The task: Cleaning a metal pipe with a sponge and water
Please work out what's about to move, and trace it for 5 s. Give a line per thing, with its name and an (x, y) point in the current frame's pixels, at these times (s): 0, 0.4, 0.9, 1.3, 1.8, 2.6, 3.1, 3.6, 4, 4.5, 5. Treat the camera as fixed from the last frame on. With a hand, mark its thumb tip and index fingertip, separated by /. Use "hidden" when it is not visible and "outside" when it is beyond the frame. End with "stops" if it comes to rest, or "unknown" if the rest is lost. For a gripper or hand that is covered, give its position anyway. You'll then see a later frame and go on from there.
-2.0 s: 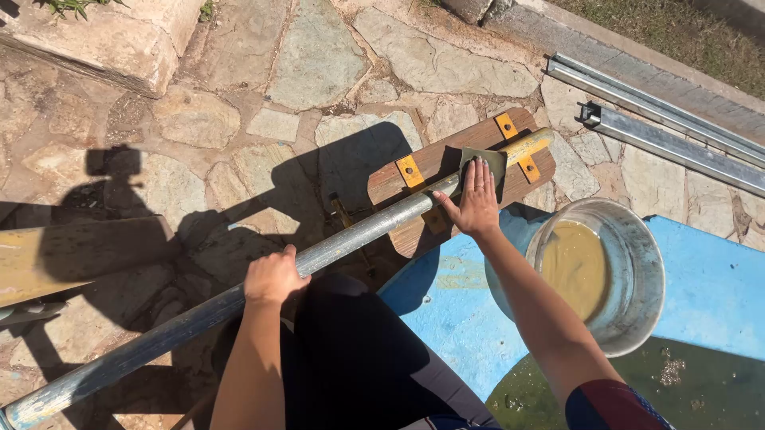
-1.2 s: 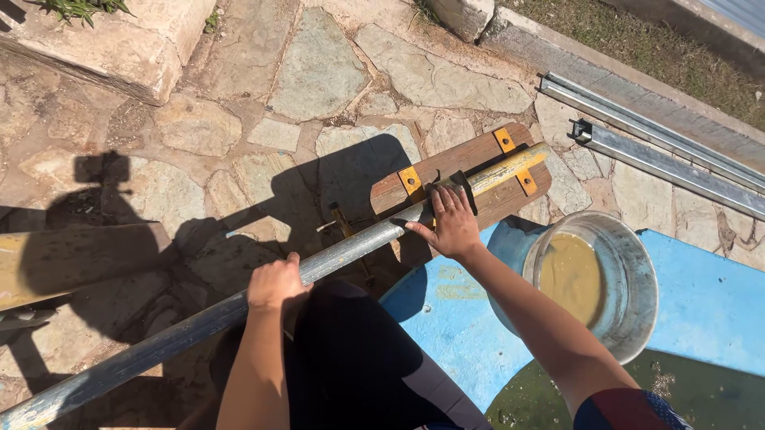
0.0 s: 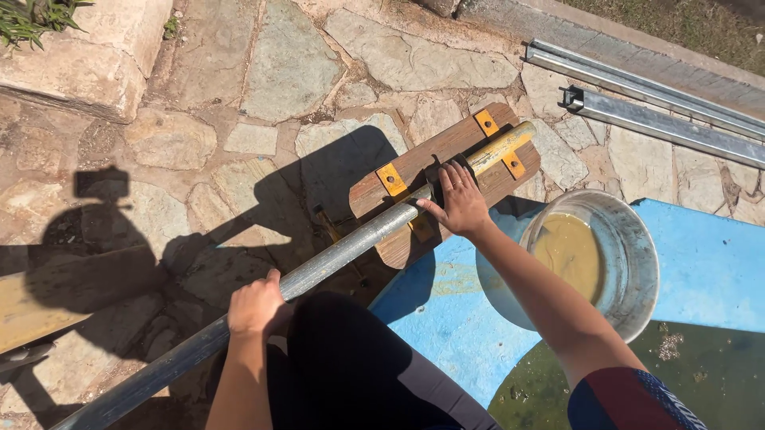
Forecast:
dark green scouring sponge: (451, 177) (440, 186) (488, 149) (489, 152) (474, 164) (431, 189) (442, 186) (469, 183) (452, 192) (444, 195) (438, 205)
left hand: (274, 294)/(274, 278) (263, 288)/(271, 277) (261, 287)/(270, 272) (262, 290)/(269, 279) (268, 295)/(269, 279) (293, 298)/(268, 276) (283, 302)/(261, 285) (287, 304)/(266, 287) (305, 292)/(265, 287) (319, 249)/(306, 266) (319, 249)/(307, 265)
right hand: (416, 205)/(441, 172) (412, 216)/(433, 181) (451, 158)/(479, 148) (452, 154)/(478, 149) (439, 160)/(476, 156) (404, 176)/(442, 185) (397, 185)/(445, 175) (423, 192)/(476, 173) (411, 198)/(456, 182) (398, 200)/(442, 184) (391, 237)/(421, 195)

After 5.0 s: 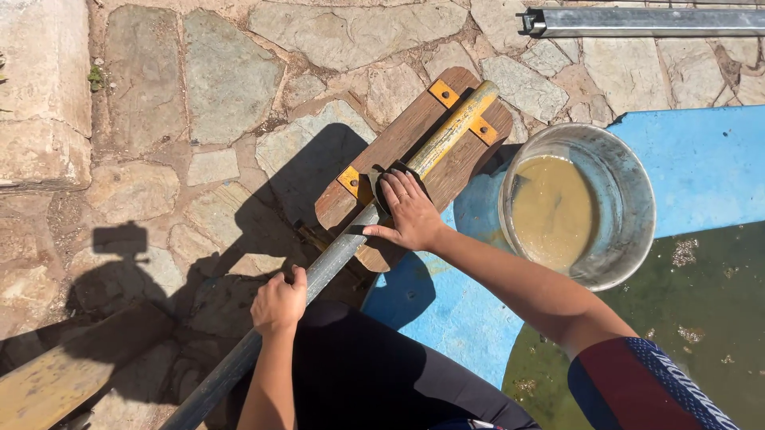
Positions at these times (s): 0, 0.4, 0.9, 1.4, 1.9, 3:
dark green scouring sponge: (399, 188) (421, 162) (410, 180) (459, 120) (399, 183) (383, 199)
right hand: (360, 236)/(381, 181) (395, 208)/(407, 158) (386, 237)/(395, 177) (423, 147)/(447, 117) (370, 229)/(383, 184) (344, 232)/(374, 188)

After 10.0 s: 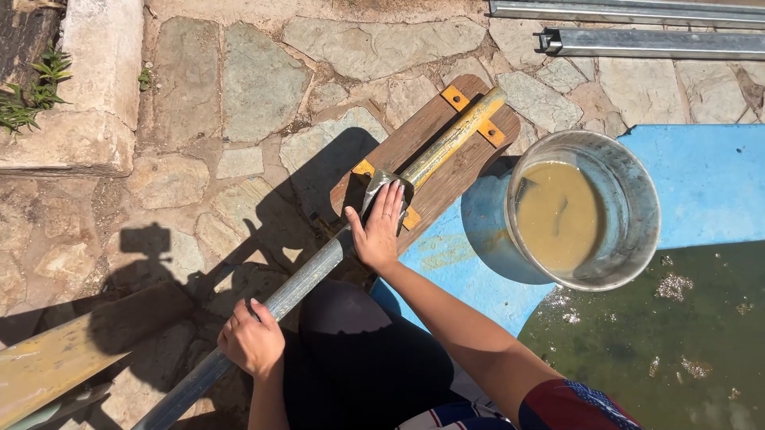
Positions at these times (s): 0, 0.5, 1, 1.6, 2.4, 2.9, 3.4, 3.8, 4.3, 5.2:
dark green scouring sponge: (387, 193) (413, 183) (424, 166) (597, 203) (563, 241) (579, 209) (481, 177) (427, 167) (408, 178) (405, 176)
left hand: (254, 304)/(245, 303) (248, 309)/(255, 320) stops
right hand: (355, 204)/(395, 179) (379, 174)/(421, 177) (409, 157)/(436, 160) (579, 202)/(582, 197) (541, 247)/(553, 235) (600, 210)/(599, 204) (481, 182)/(478, 186) (414, 162)/(443, 156) (388, 175)/(419, 172) (389, 172)/(422, 167)

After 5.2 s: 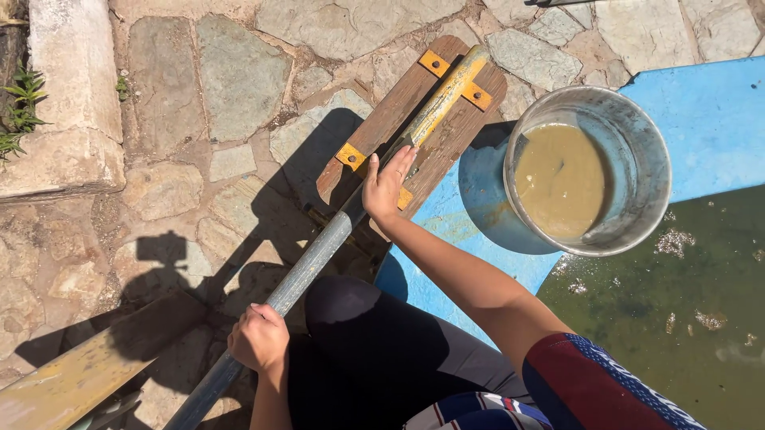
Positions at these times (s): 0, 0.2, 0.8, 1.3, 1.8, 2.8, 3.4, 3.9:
dark green scouring sponge: (398, 156) (434, 114) (443, 103) (375, 185) (408, 152) (479, 77) (467, 88) (476, 69)
right hand: (380, 154)/(414, 145) (411, 111)/(447, 105) (409, 121)/(423, 99) (357, 210)/(356, 182) (392, 168)/(391, 144) (434, 95)/(462, 71) (421, 104)/(455, 74) (428, 81)/(463, 59)

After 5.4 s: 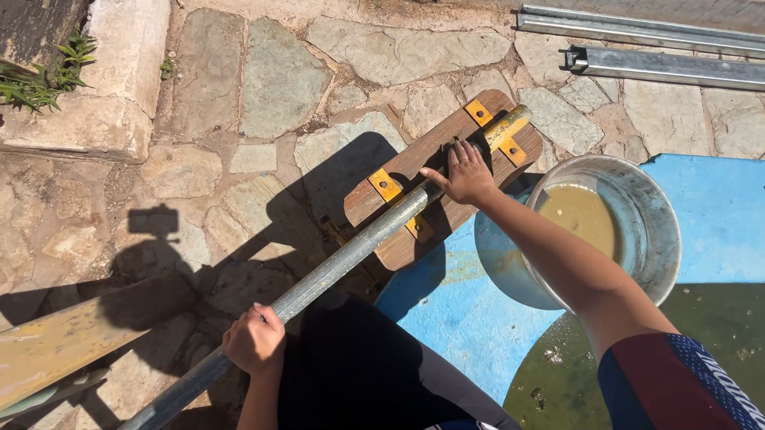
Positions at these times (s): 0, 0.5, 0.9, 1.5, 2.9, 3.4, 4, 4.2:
dark green scouring sponge: (466, 153) (511, 127) (518, 126) (492, 141) (516, 136) (515, 137) (523, 131) (525, 121)
right hand: (427, 169)/(455, 144) (464, 136)/(500, 118) (470, 136)/(500, 117) (439, 152)/(469, 133) (479, 111)/(524, 118) (473, 111)/(519, 113) (465, 114)/(504, 114) (470, 104)/(504, 110)

